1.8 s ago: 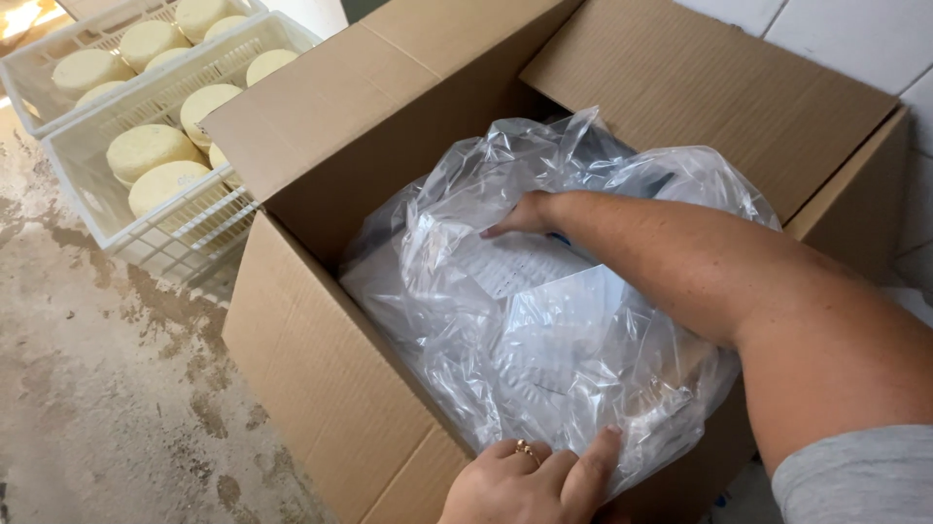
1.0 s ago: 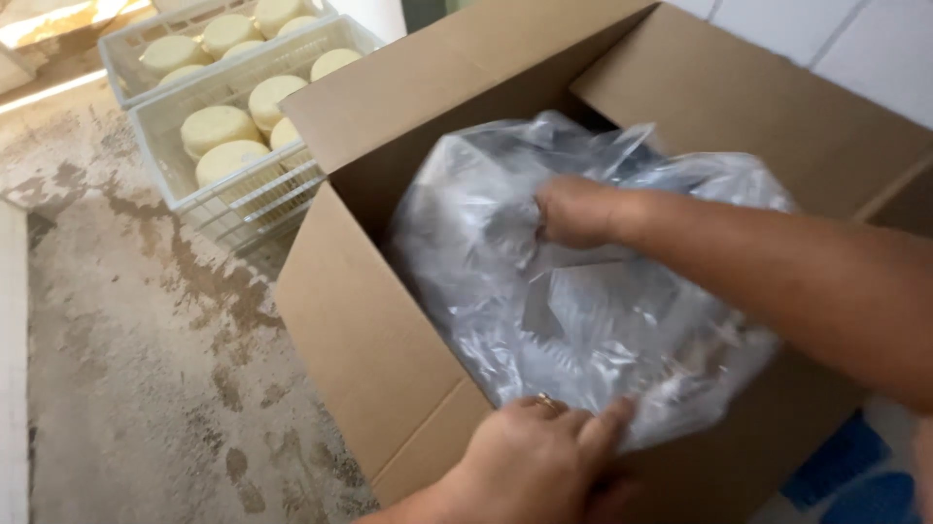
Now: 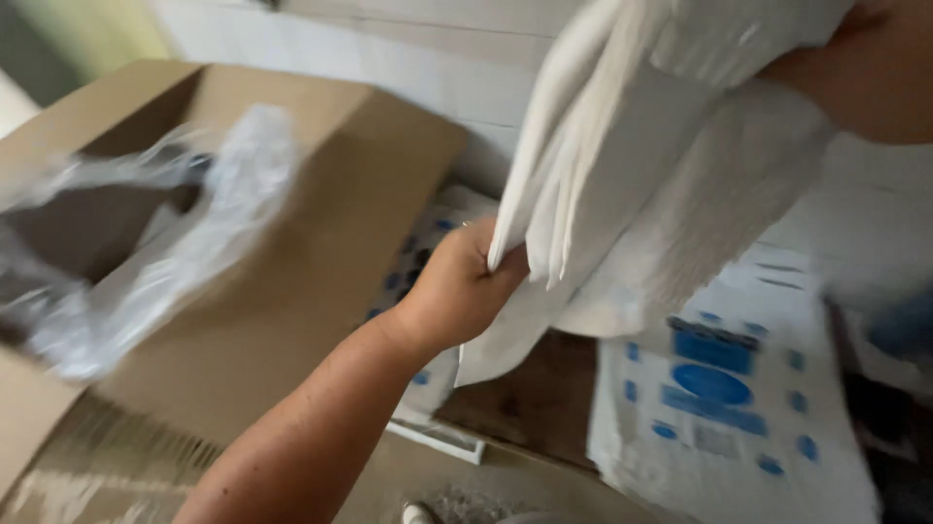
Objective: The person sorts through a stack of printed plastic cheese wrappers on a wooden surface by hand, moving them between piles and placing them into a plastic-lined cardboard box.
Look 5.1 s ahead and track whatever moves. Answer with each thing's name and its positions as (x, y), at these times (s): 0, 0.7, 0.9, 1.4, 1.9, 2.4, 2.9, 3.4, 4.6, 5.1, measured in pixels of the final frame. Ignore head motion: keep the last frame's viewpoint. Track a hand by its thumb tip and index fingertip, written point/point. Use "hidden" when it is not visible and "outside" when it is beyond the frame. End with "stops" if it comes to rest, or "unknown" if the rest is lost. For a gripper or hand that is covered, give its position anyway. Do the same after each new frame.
bundle of white and blue cheese wrappers: (656, 167) (791, 298) (752, 309) (757, 323) (840, 367) (733, 380) (730, 382) (728, 383) (732, 391) (735, 401)
left hand: (529, 256)/(535, 238) (753, 190)/(774, 182) (767, 196)/(778, 190) (742, 170)/(763, 192) (708, 255)/(752, 260) (622, 297)/(668, 287) (701, 463)/(727, 432) (728, 496)/(740, 450) outside/(742, 487) (737, 498)/(735, 502)
right hand: (789, 102)/(753, 67) outside (821, 306)/(880, 219) outside (728, 463)/(718, 452) outside/(695, 484) outside/(739, 509) outside/(731, 510) outside outside

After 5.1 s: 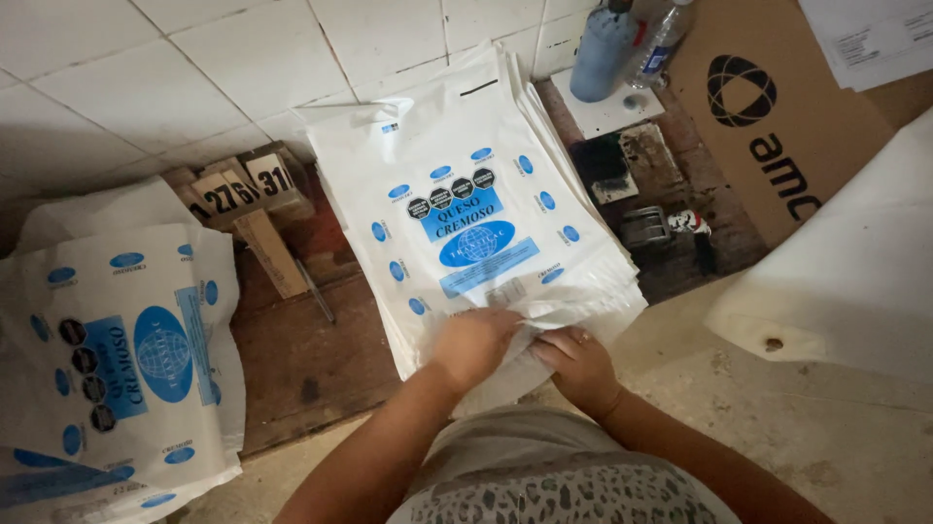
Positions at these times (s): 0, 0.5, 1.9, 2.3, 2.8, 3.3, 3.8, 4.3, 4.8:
bundle of white and blue cheese wrappers: (478, 240) (466, 258) (476, 241) (442, 306) (453, 327) (449, 181) (450, 214) (435, 236) (435, 236)
left hand: (513, 327)/(515, 328) (536, 350)/(529, 347) (473, 320)/(483, 321) (341, 274)/(410, 264) (398, 278)/(389, 257) (359, 175)/(321, 159) (468, 262)/(504, 217) (409, 375)/(424, 320) outside
right hand: (546, 352)/(530, 345) (546, 344)/(530, 323) (600, 226)/(573, 205) (562, 318)/(548, 308) (547, 365)/(536, 363) (523, 299)/(519, 287) (519, 314)/(507, 305) (541, 350)/(507, 316) (261, 398)/(206, 398)

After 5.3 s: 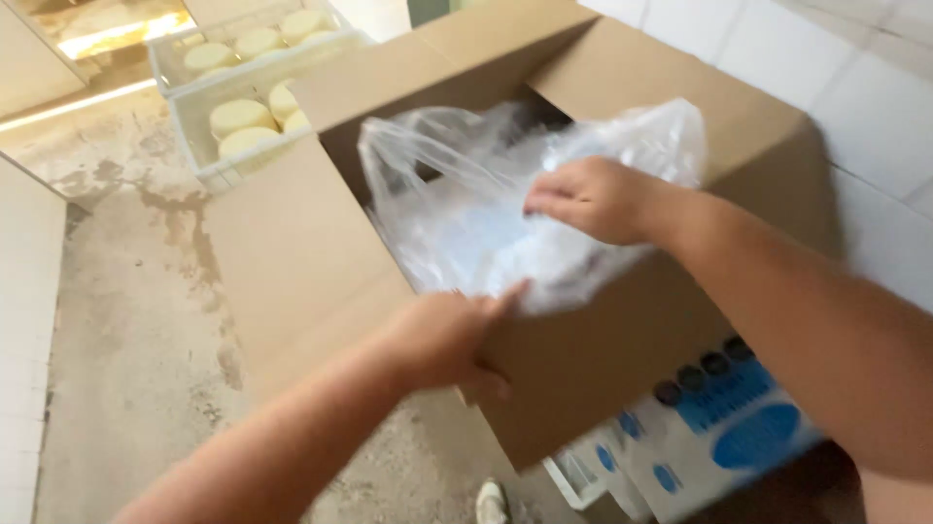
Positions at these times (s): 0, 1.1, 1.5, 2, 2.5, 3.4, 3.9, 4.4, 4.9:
bundle of white and blue cheese wrappers: (488, 240) (488, 240) (497, 223) (478, 216) (460, 206) (636, 374) outside (708, 512) outside
left hand: (500, 396)/(523, 285) (494, 319)/(504, 294) (504, 306)/(502, 287) (495, 314)/(509, 294) (500, 336)/(504, 297) (448, 331)/(457, 307) outside/(537, 406) (742, 480)/(698, 337) outside/(539, 477)
right hand: (536, 216)/(534, 220) (464, 178)/(459, 155) (444, 215)/(443, 211) (433, 246)/(444, 234) (440, 227)/(436, 223) (657, 353)/(666, 365) outside outside outside

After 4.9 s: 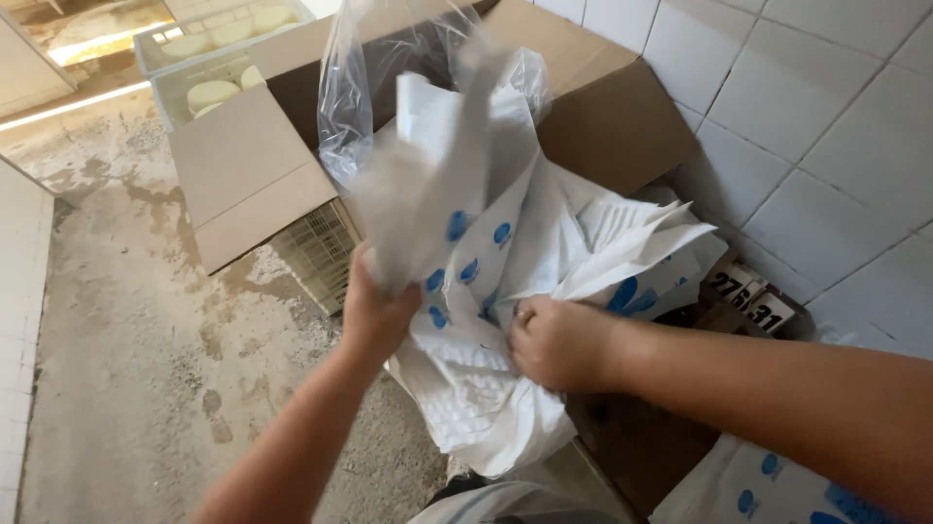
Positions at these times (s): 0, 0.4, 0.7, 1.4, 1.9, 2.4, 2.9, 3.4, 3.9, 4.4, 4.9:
bundle of white and blue cheese wrappers: (488, 277) (498, 290) (583, 316) outside (931, 520) outside outside outside outside outside outside
left hand: (423, 294)/(387, 251) (398, 302)/(428, 315) (476, 360)/(471, 343) outside/(927, 291) outside (862, 442)/(900, 402) (766, 508)/outside (720, 467)/(729, 516) (713, 470)/(699, 506) (720, 473)/(722, 504) (705, 481)/(705, 505)
right hand: (523, 353)/(528, 354) (565, 358)/(565, 349) (680, 404)/(709, 416) outside outside outside outside outside outside outside outside

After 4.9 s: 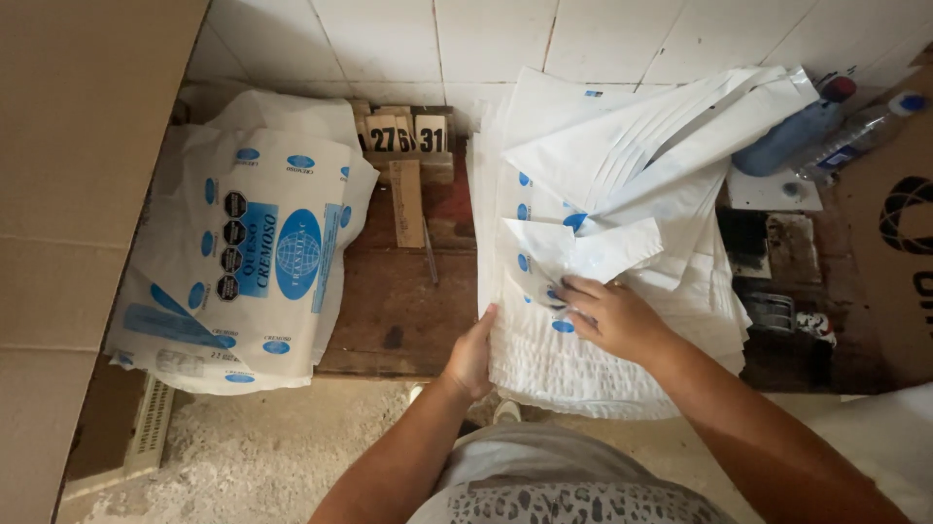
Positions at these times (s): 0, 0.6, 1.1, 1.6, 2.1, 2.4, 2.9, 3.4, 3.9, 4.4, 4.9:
bundle of white and blue cheese wrappers: (605, 240) (604, 241) (601, 235) (604, 231) (607, 227) (611, 222) (605, 227) (599, 231) (603, 239) (606, 255) (607, 259)
left hand: (495, 305)/(513, 312) (522, 297)/(514, 303) (525, 309)/(513, 306) (506, 289)/(504, 299) (535, 272)/(513, 251) (530, 275)/(509, 255) (525, 277)/(511, 257) (519, 306)/(513, 283) (520, 302)/(508, 286) (538, 335)/(523, 305) (526, 312)/(519, 302)
right hand: (570, 324)/(559, 297) (555, 317)/(551, 273) (558, 304)/(559, 283) (610, 259)/(621, 280) (568, 295)/(569, 256) (602, 235)/(600, 226) (567, 270)/(560, 235) (586, 279)/(574, 262) (584, 336)/(570, 287) (590, 346)/(584, 328) (577, 394)/(572, 333)

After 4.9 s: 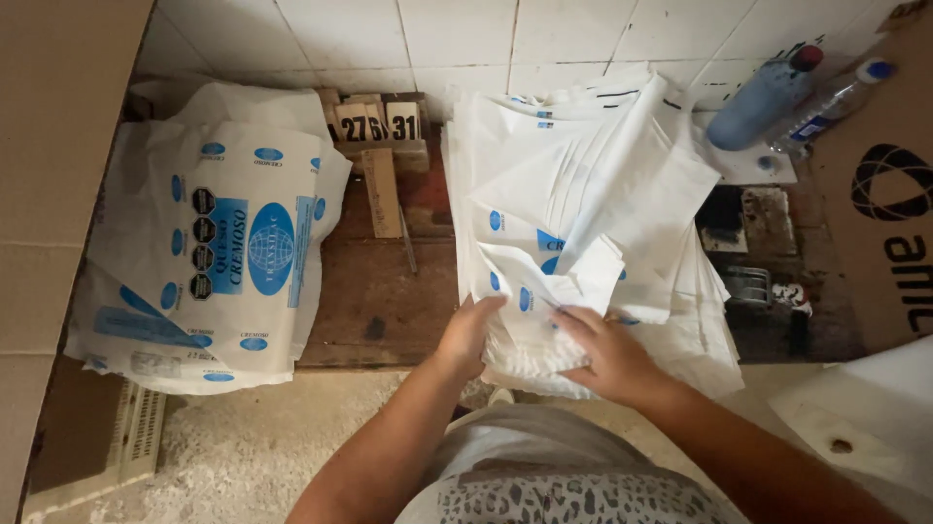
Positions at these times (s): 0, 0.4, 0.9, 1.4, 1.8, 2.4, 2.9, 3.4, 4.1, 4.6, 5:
bundle of white and blue cheese wrappers: (583, 240) (583, 239) (582, 238) (589, 239) (582, 234) (582, 232) (591, 242) (586, 244) (596, 246) (592, 229) (605, 210)
left hand: (504, 297)/(499, 287) (528, 315)/(507, 282) (520, 317)/(501, 289) (516, 320)/(502, 290) (487, 304)/(497, 301) (496, 301)/(489, 290) (504, 310)/(495, 288) (498, 311)/(492, 292) (488, 262)/(516, 278) (503, 185)/(492, 209) (536, 144)/(529, 121)
right hand: (558, 376)/(551, 316) (576, 368)/(555, 297) (566, 304)/(550, 294) (551, 287)/(533, 274) (546, 348)/(509, 326) (522, 281)/(558, 263) (532, 314)/(528, 309) (566, 317)/(557, 289) (513, 391)/(526, 302) (589, 330)/(572, 302) (581, 322)/(565, 299)

